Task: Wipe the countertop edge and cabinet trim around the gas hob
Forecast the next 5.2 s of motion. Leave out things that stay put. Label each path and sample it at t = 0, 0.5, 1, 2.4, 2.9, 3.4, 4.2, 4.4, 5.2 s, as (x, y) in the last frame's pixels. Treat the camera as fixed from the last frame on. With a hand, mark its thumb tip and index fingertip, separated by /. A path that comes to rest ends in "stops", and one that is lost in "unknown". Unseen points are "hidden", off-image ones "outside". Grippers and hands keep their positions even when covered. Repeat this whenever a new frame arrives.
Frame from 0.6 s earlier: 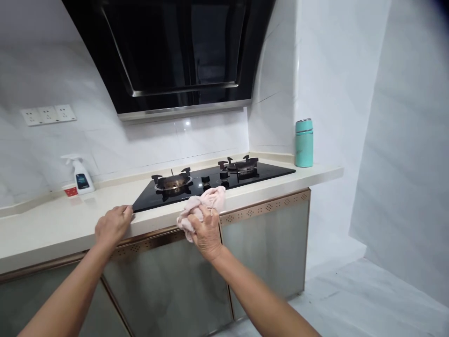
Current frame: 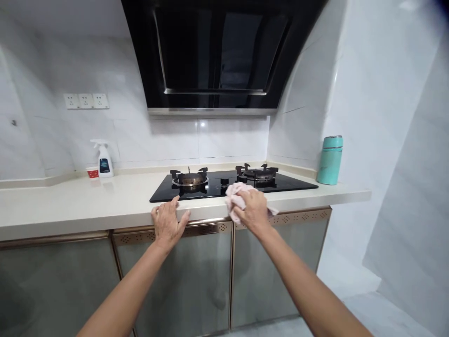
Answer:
pale pink cleaning cloth: (239, 199) (188, 210) (204, 209) (225, 212) (156, 223) (138, 262) (248, 231) (220, 234) (294, 223)
left hand: (188, 211)/(180, 197) (187, 224)/(188, 194) (211, 216)/(212, 202) (232, 208)/(231, 198) (157, 222)/(153, 209) (133, 243)/(131, 239) (173, 248)/(171, 230) (178, 244)/(169, 227) (178, 259)/(170, 242)
right hand: (233, 205)/(235, 195) (189, 211)/(186, 194) (233, 194)/(229, 197) (236, 204)/(229, 197) (235, 202)/(229, 197) (232, 199)/(227, 193) (242, 232)/(251, 218) (205, 239)/(198, 231) (297, 216)/(303, 206)

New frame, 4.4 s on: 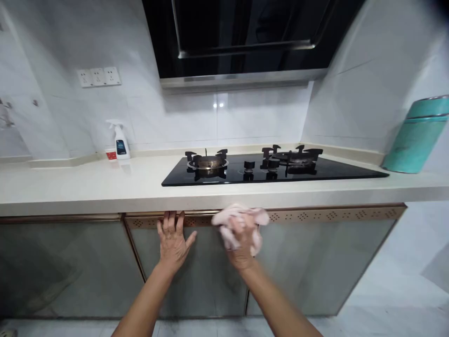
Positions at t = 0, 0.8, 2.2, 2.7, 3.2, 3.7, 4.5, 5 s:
pale pink cleaning cloth: (240, 226) (341, 220) (241, 244) (164, 241) (206, 290) (225, 236) hidden hidden
left hand: (192, 231)/(182, 213) (191, 247)/(183, 229) (160, 255)/(159, 249) (135, 274)/(136, 269) (157, 268)/(158, 263) (190, 262)/(192, 258) (226, 270)/(222, 267) (253, 274)/(249, 274)
right hand: (222, 229)/(214, 220) (348, 212)/(358, 200) (245, 246)/(233, 241) (164, 247)/(151, 245) (208, 293)/(195, 297) (225, 244)/(217, 235) unknown

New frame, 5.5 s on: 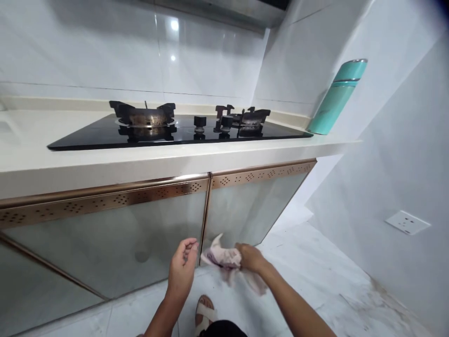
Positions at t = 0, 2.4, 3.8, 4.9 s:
pale pink cleaning cloth: (228, 259) (213, 216) (176, 210) (167, 214)
left hand: (196, 243)/(196, 242) (160, 235)/(163, 230) (85, 243)/(70, 222) (67, 225)/(68, 201)
right hand: (239, 251)/(239, 246) (213, 211)/(216, 206) (179, 220)/(168, 211) (169, 208)/(158, 198)

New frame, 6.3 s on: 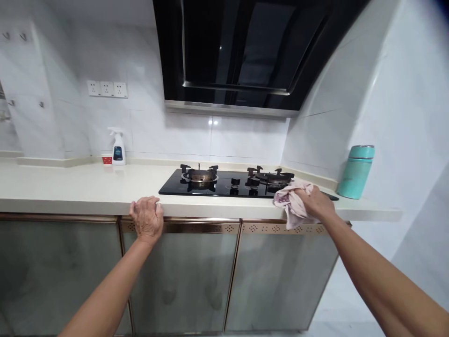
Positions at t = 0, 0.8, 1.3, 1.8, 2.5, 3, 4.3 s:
pale pink cleaning cloth: (295, 202) (187, 203) (224, 243) (304, 196) (213, 204) (179, 201) (128, 198)
left hand: (159, 205)/(160, 201) (159, 205)/(160, 201) (159, 206)/(160, 200) (158, 205)/(159, 200) (161, 206)/(162, 201) (155, 198)/(156, 185) (136, 187)/(130, 186)
right hand: (296, 185)/(302, 188) (179, 196)/(181, 191) (221, 218)/(215, 215) (280, 185)/(292, 182) (200, 197)/(201, 195) (195, 177)/(192, 176) (224, 196)/(221, 192)

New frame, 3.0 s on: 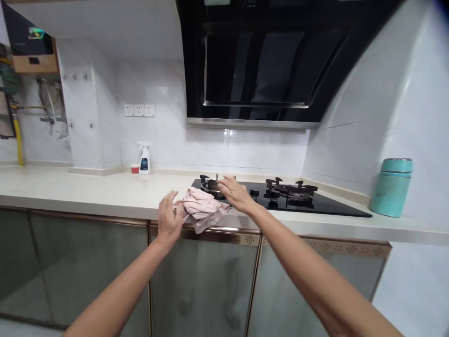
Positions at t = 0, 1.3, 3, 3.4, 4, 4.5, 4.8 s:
pale pink cleaning cloth: (203, 208) (157, 203) (203, 206) (241, 212) (180, 207) (250, 211) (238, 219)
left hand: (182, 204)/(183, 193) (165, 194)/(158, 192) (206, 210)/(201, 200) (249, 224)/(241, 207) (185, 209)/(175, 198) (259, 226)/(251, 205) (224, 195)/(217, 180)
right hand: (218, 187)/(214, 185) (244, 205)/(241, 202) (245, 201)/(241, 202) (247, 201)/(243, 201) (246, 199)/(242, 205) (259, 189)/(250, 196) (227, 207)/(229, 202)

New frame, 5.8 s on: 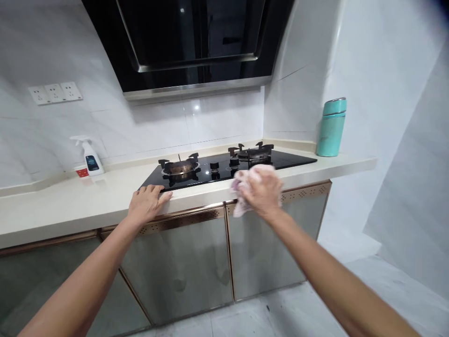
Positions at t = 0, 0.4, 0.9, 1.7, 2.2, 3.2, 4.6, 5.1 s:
pale pink cleaning cloth: (254, 187) (187, 199) (298, 177) (183, 200) (210, 199) (185, 203) (203, 204) (144, 218)
left hand: (168, 194)/(163, 188) (161, 197)/(164, 191) (162, 199)/(167, 194) (164, 198)/(167, 192) (170, 194)/(166, 187) (203, 211)/(204, 190) (216, 215)/(210, 191) (144, 220)/(136, 200)
right hand: (242, 186)/(245, 178) (178, 212)/(171, 201) (288, 171)/(292, 164) (184, 215)/(177, 196) (210, 207)/(206, 188) (214, 180)/(214, 182) (218, 183)/(216, 181) (217, 184)/(217, 181)

